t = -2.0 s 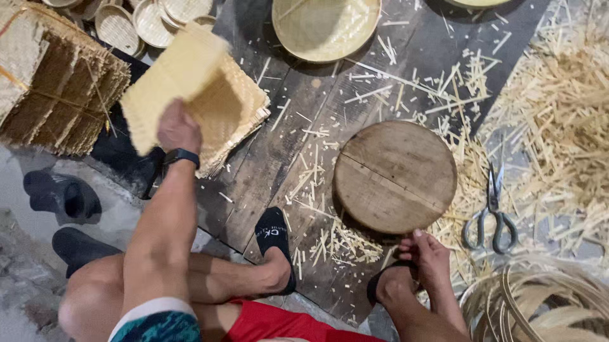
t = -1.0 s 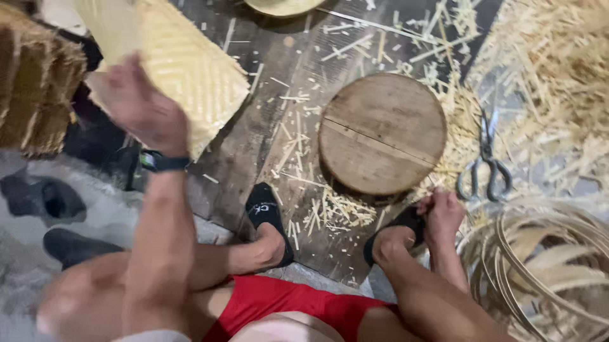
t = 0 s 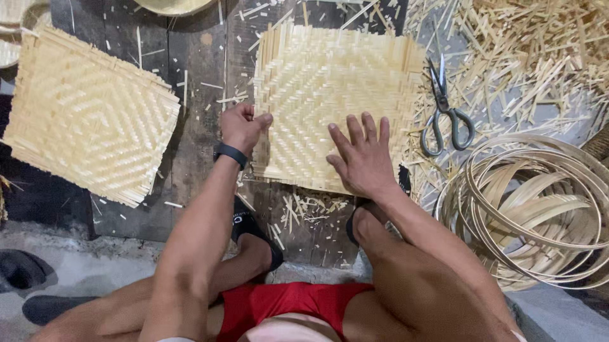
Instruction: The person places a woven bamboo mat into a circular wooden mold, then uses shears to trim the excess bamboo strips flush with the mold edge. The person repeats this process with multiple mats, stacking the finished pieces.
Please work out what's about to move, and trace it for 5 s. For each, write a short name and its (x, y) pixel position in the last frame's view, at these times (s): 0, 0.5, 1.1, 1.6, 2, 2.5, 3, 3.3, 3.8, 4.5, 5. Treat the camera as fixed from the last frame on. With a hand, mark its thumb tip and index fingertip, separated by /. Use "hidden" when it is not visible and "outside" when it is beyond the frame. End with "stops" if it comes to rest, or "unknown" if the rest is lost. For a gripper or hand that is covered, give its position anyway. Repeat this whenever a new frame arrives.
woven bamboo mat: (335, 106) (363, 105) (318, 101) (329, 119) stops
thin bamboo hoop: hidden hidden hidden (608, 193) (593, 233) (510, 172) (409, 284) (419, 273) (366, 166) (337, 99) (334, 107)
left hand: (270, 114)/(259, 117) (300, 142)/(303, 139) (255, 107)/(233, 93) (241, 69)/(205, 44) (243, 73)/(216, 53) (333, 100)/(371, 89) (364, 145)/(354, 203) (343, 114)/(339, 179) (239, 63)/(251, 87) (257, 78)/(253, 73) (269, 105)/(262, 98)
right hand: (333, 157)/(340, 129) (335, 161)/(338, 129) (464, 202)/(489, 184) (547, 246)/(553, 239) (538, 264)/(540, 254) outside (370, 187)/(437, 185) (350, 173)/(408, 170) (536, 113)/(487, 111) (419, 107)/(425, 100) (401, 112)/(408, 108)

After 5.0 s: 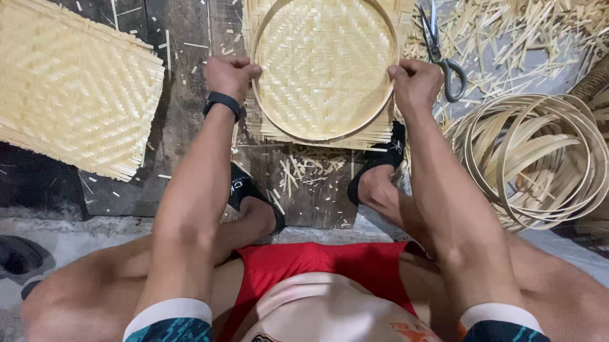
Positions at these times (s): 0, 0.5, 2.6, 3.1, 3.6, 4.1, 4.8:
woven bamboo mat: (324, 68) (324, 68) (333, 66) (323, 69) (321, 88) (317, 88) (323, 83)
thin bamboo hoop: (325, 66) (324, 64) (324, 75) (323, 79) (318, 94) (315, 91) (318, 87)
left hand: (258, 68)/(250, 62) (258, 61)/(252, 57) outside outside (322, 8)/(311, 19) outside (255, 34)/(262, 57)
right hand: (393, 67)/(400, 63) (391, 66)/(397, 62) (292, 154)/(305, 111) (328, 69)/(352, 44) (357, 13)/(358, 7) outside (273, 58)/(283, 13)

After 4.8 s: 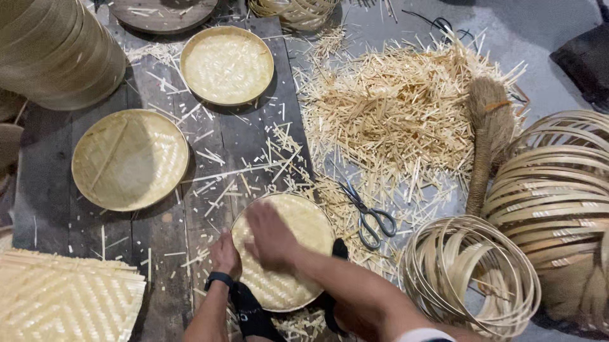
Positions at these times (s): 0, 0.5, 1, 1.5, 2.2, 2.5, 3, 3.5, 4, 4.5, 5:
woven bamboo mat: (287, 249) (280, 233) (278, 238) (282, 235) (292, 252) (299, 248) (293, 258) (289, 256) stops
thin bamboo hoop: (284, 252) (280, 235) (278, 240) (283, 237) (292, 252) (299, 248) (294, 258) (292, 257) (290, 254) stops
metal shears: (365, 213) (365, 213) (365, 213) (365, 213) (365, 213) (365, 213) (365, 213) (364, 211) (352, 238) (339, 223) (342, 225)
left hand: (223, 224)/(231, 237) (226, 213)/(226, 231) (214, 240)/(210, 240) (203, 242)/(219, 235) (296, 261)/(256, 260) (273, 276)/(263, 248) (280, 283)/(267, 249) (317, 237)/(269, 233) (326, 241)/(284, 224) (324, 246)/(283, 225) (322, 262)/(293, 225)
right hand: (241, 247)/(244, 211) (265, 301)/(256, 274) (368, 237)/(373, 233) (346, 203)/(334, 215) (303, 244)/(295, 219) (308, 247)/(287, 228) (309, 256)/(301, 231) (367, 235)/(384, 215) (357, 255)/(371, 238) (356, 238)/(366, 226) (354, 236)/(360, 227)

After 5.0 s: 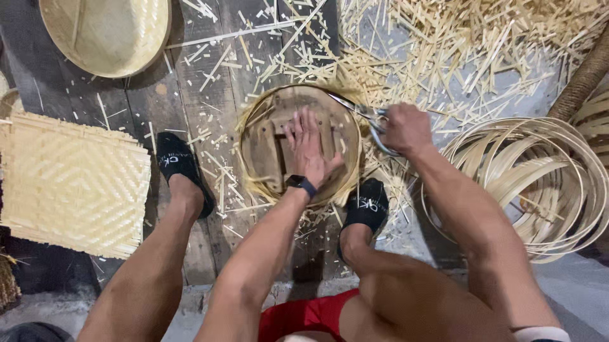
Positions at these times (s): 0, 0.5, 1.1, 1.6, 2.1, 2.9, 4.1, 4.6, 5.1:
metal shears: (369, 115) (383, 116) (368, 115) (350, 109) (351, 111) (352, 110) (371, 114) (360, 111) (351, 113)
left hand: (339, 154)/(308, 110) (326, 180)/(328, 130) (337, 147)/(294, 131) (333, 175)/(307, 138) (312, 199)/(309, 151) (335, 172)/(304, 122) (344, 161)/(302, 130) (336, 181)/(312, 139) (323, 203)/(316, 154)
right hand: (382, 129)/(392, 119) (388, 128)/(401, 128) (376, 129)/(393, 116) (364, 121)/(381, 105) (371, 124)/(382, 115) (364, 124)/(381, 106) (374, 129)/(390, 113) (365, 116)/(388, 109) (373, 118)/(388, 113)

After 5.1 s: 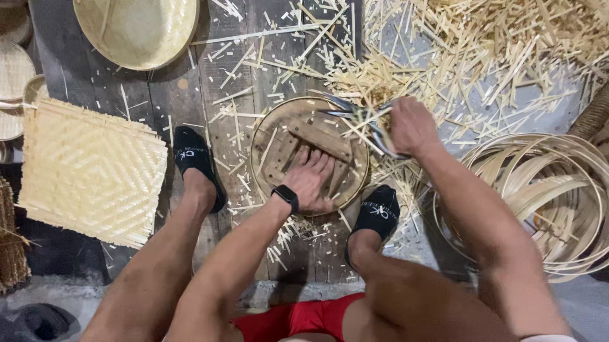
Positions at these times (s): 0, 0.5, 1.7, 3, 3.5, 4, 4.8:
woven bamboo mat: hidden hidden hidden hidden hidden (305, 111) outside
round wooden mold: (309, 155) (309, 164) (310, 159) (308, 144) (309, 145) (327, 115) (415, 146)
thin bamboo hoop: (309, 155) (309, 165) (309, 159) (309, 148) (310, 150) (311, 115) outside
metal shears: (366, 118) (419, 113) (426, 116) stops
left hand: (332, 206)/(329, 157) (321, 113)/(317, 104) (335, 104)/(325, 102) (275, 174)/(270, 174) (297, 181)/(295, 182) (296, 154)/(282, 134) (296, 63)/(291, 61)
right hand: (388, 124)/(403, 121) (406, 147)/(430, 124) (353, 147)/(356, 151) (357, 152)/(361, 154) (353, 156)/(357, 162) (320, 130)/(316, 121) (463, 155)/(447, 132)

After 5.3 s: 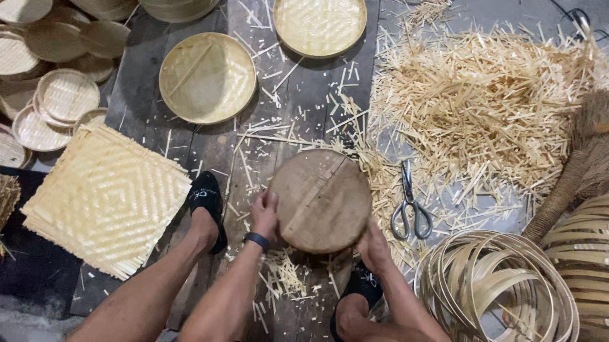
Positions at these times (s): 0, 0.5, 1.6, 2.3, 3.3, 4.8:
woven bamboo mat: (107, 199) (116, 193) (319, 196) (347, 205) (312, 193) (312, 193)
thin bamboo hoop: hidden hidden hidden hidden (537, 311) (383, 166)
left hand: (276, 190)/(270, 186) (171, 235)/(149, 207) (269, 196)/(256, 188) (326, 252)/(326, 248) (235, 180)/(210, 160) (386, 269)/(368, 254)
right hand: (371, 212)/(356, 203) (349, 236)/(342, 247) (364, 215)/(373, 206) (319, 231)/(324, 203) (478, 303)/(484, 314) (527, 139)/(483, 141)

